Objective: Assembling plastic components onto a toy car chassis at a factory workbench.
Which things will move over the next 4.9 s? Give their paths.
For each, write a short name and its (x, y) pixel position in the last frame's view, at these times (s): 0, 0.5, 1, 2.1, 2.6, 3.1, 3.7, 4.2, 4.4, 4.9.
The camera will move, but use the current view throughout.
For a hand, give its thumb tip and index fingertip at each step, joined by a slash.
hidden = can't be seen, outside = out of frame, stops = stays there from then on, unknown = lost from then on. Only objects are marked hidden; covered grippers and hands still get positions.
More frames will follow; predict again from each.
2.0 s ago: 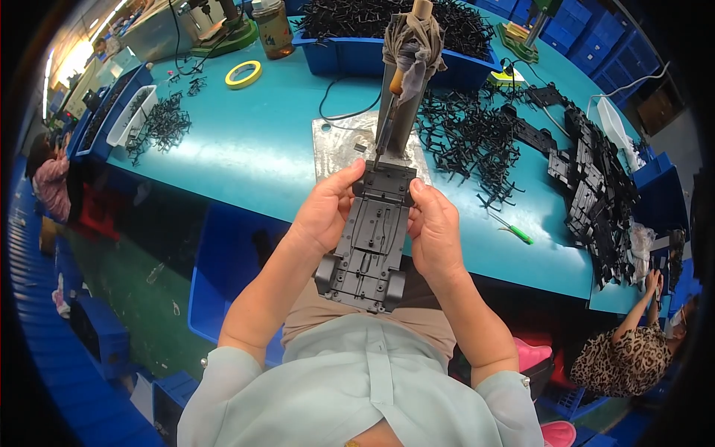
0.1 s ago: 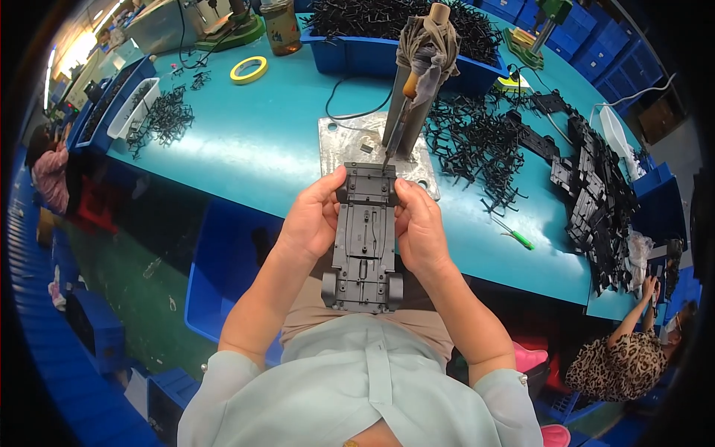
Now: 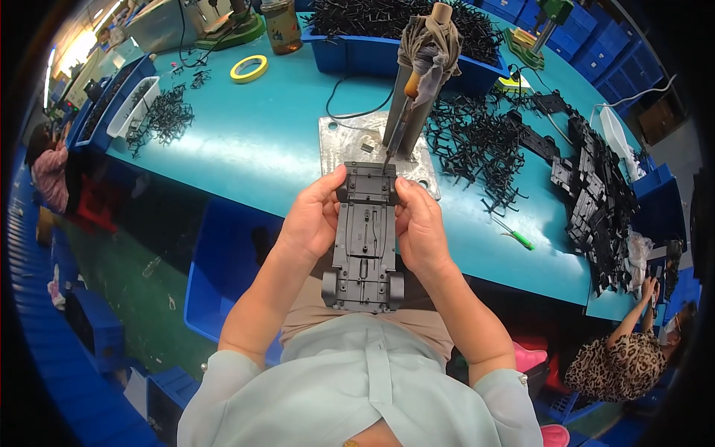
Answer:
black toy car chassis: (365, 236) (367, 236) (369, 234) (367, 236) (369, 235) (365, 238) (371, 266) (365, 273) (328, 226) (259, 140)
left hand: (338, 165)/(355, 173) (336, 165)/(355, 174) (336, 163)/(355, 173) (333, 170)/(355, 175) (337, 165)/(355, 174) (333, 171)/(355, 174) (364, 214)/(364, 226) (365, 210)/(366, 224) (321, 153)/(328, 166) (259, 93)/(254, 111)
right hand: (403, 177)/(390, 184) (404, 177)/(392, 190) (404, 172)/(391, 186) (402, 176)/(393, 192) (404, 175)/(390, 187) (399, 180)/(386, 191) (396, 218)/(393, 229) (404, 221)/(399, 227) (420, 214)/(408, 206) (554, 215)/(578, 197)

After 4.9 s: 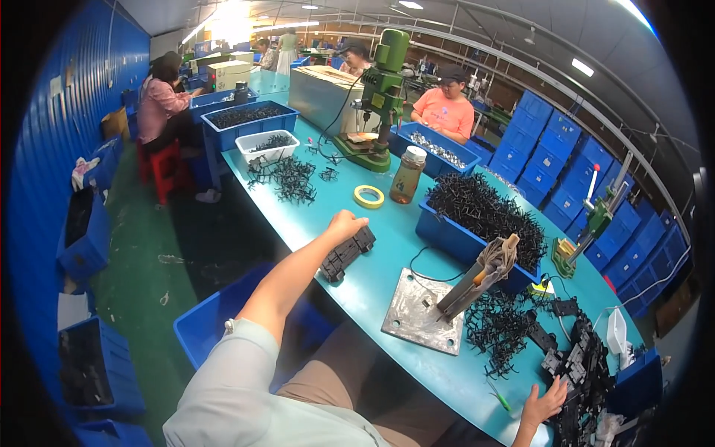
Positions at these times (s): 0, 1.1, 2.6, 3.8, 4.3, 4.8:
black toy car chassis: hidden (549, 370) (408, 382) (408, 382) (406, 379) (404, 374)
green-handled screwdriver: (499, 397) (499, 397) (488, 385) (479, 360) stops
small black plastic component: hidden hidden (504, 367) (517, 384) (518, 397) (520, 397)
left hand: (368, 220)/(355, 230) (402, 321)/(404, 315) (383, 379)/(387, 374) (384, 384)/(387, 379) (382, 382)/(384, 375) (381, 378)/(383, 374)
right hand: (536, 391)/(560, 378) (567, 388)/(570, 380) (512, 362)/(509, 362) (529, 380)/(521, 386) (523, 403)/(525, 406) (523, 397)/(526, 390)

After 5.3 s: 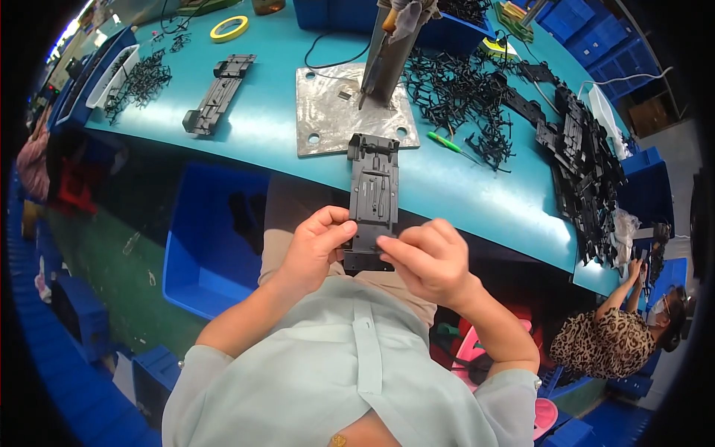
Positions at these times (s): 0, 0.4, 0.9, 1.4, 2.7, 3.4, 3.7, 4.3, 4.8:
black toy car chassis: (373, 201) (374, 204) (365, 208) (340, 215) (303, 202) (301, 206) (293, 197) (379, 204) (403, 196)
small black plastic component: (381, 246) (360, 237) (351, 246) (329, 258) (321, 254) (321, 254) (310, 249) hidden hidden
left hand: (350, 223)/(353, 219) (351, 226)/(354, 222) (343, 236)/(346, 231) (325, 243)/(321, 240) (302, 252)/(290, 249) (305, 260)/(291, 256) (295, 249)/(283, 245) (355, 244)/(351, 230) (357, 192)/(362, 171)
right hand: (396, 253)/(389, 242) (377, 246)/(371, 235) (372, 254)/(360, 245) (354, 266)/(338, 256) (329, 246)/(343, 253) (327, 246)/(341, 256) (316, 237)/(329, 241) (367, 230)/(358, 221) (408, 206)/(389, 197)

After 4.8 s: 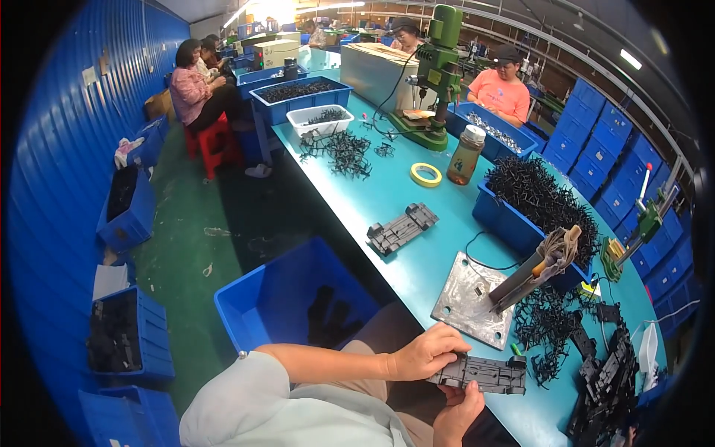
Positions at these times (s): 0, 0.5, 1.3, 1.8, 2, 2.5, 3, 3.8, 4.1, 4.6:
black toy car chassis: (478, 373) (470, 360) (488, 336) (494, 327) stops
left hand: (455, 356)/(468, 346) (440, 331)/(446, 340) (462, 305)/(466, 318) (469, 292)/(474, 304) stops
right hand: (476, 381)/(466, 371) (464, 367)/(453, 376) (484, 343)/(474, 333) (491, 332)/(475, 324) stops

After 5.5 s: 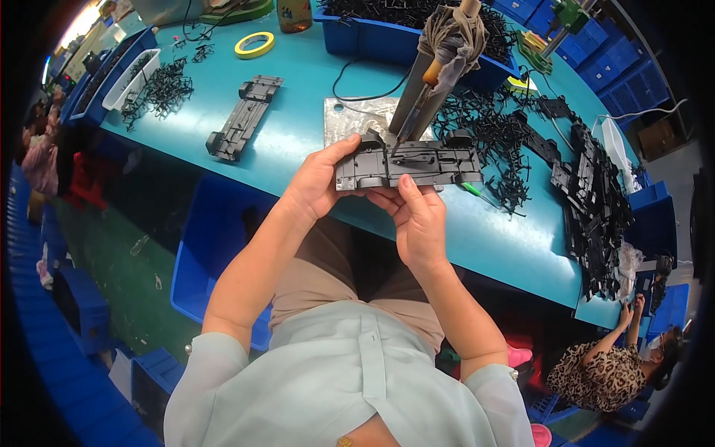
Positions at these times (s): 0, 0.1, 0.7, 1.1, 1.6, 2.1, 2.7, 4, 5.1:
right hand: (407, 176)/(393, 169) (406, 175)/(392, 168) (403, 170)/(388, 163) (403, 167)/(388, 163) (404, 166)/(387, 162) (408, 168)/(391, 162) (407, 165)/(391, 160) (411, 155)/(389, 161) (410, 153)/(387, 158)

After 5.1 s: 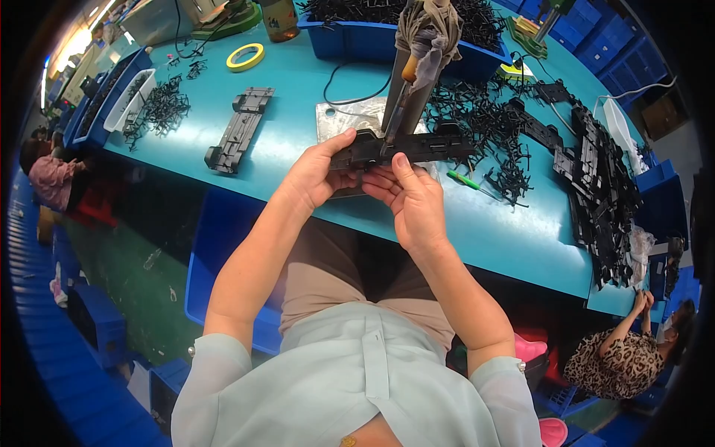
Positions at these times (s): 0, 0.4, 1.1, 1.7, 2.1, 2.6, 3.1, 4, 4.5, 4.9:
black toy car chassis: (400, 149) (400, 148) (402, 150) (401, 150) (401, 149) (402, 171) (404, 258) (375, 301) (374, 308) (374, 309)
left hand: (351, 129)/(361, 143) (351, 129)/(361, 142) (352, 129)/(363, 144) (351, 130)/(362, 143) (352, 129)/(362, 142) (352, 150)/(361, 165) (357, 207)/(373, 192) (361, 259)/(364, 263) (361, 273)/(366, 273) (360, 276)/(368, 274)
right hand: (403, 152)/(381, 158) (403, 151)/(381, 159) (404, 155)/(382, 161) (403, 155)/(381, 162) (403, 153)/(381, 160) (407, 178)/(391, 183) (420, 246)/(411, 223) (400, 262)/(403, 248) (398, 268)/(398, 270) (393, 272)/(396, 273)

